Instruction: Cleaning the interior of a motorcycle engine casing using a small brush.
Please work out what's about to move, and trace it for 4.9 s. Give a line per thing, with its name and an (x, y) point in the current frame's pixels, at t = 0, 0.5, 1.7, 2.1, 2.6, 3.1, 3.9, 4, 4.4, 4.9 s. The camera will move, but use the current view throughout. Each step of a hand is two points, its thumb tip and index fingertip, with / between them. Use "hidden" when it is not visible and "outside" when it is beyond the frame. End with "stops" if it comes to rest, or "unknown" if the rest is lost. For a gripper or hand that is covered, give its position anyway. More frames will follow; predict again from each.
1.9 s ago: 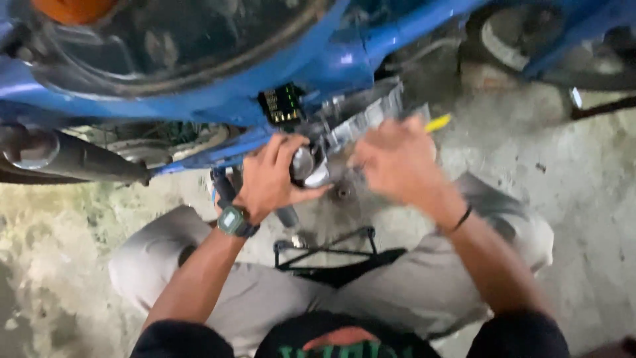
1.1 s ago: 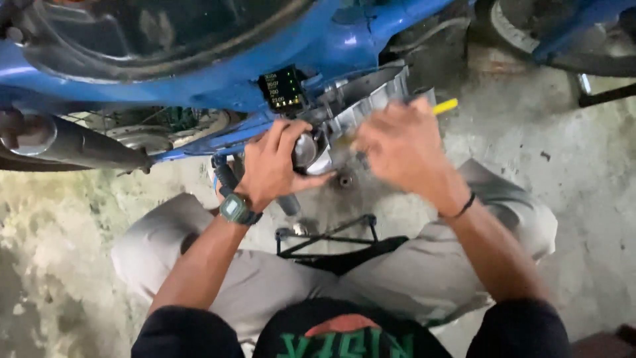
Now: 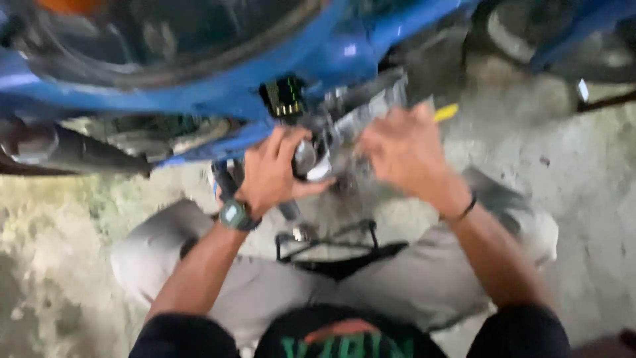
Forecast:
small brush with yellow handle: (396, 132) (397, 123) (395, 123) (392, 131) (393, 131) (391, 128) (391, 125) (372, 145) (393, 125) (397, 123)
right hand: (361, 142)/(369, 145) (354, 132)/(368, 136) (355, 133)/(368, 137) (359, 151)/(365, 149) (358, 148)/(363, 146) (357, 142)/(359, 144) (354, 137)/(365, 140) (330, 160)/(348, 163) (351, 140)/(367, 140) (359, 135)/(370, 138)

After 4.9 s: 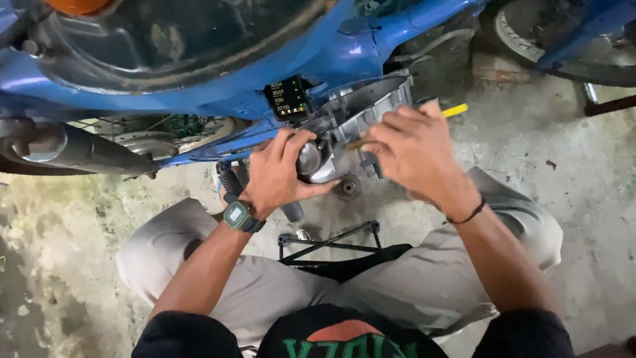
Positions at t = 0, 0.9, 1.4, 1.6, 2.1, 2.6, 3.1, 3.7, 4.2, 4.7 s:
small brush with yellow handle: (402, 129) (394, 137) (397, 133) (389, 142) (393, 138) (390, 138) (395, 138) (397, 136) stops
right hand: (364, 141)/(375, 144) (361, 151)/(363, 151) (364, 147)/(368, 146) (358, 154)/(358, 156) (362, 156)/(360, 154) (354, 152)/(360, 157) (362, 151)/(368, 154) (364, 152)/(369, 152) (365, 152)/(367, 150) (369, 153)/(372, 155)

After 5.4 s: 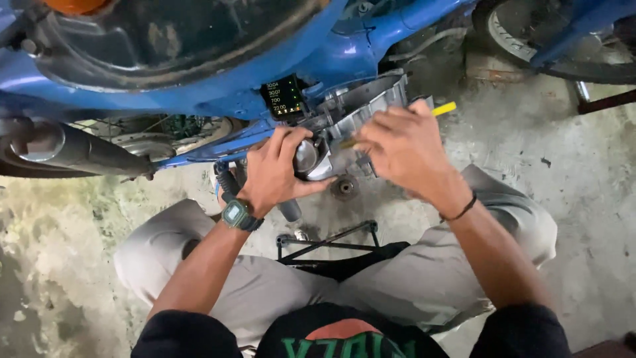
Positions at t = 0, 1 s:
right hand: (354, 141)/(368, 143) (367, 147)/(370, 149)

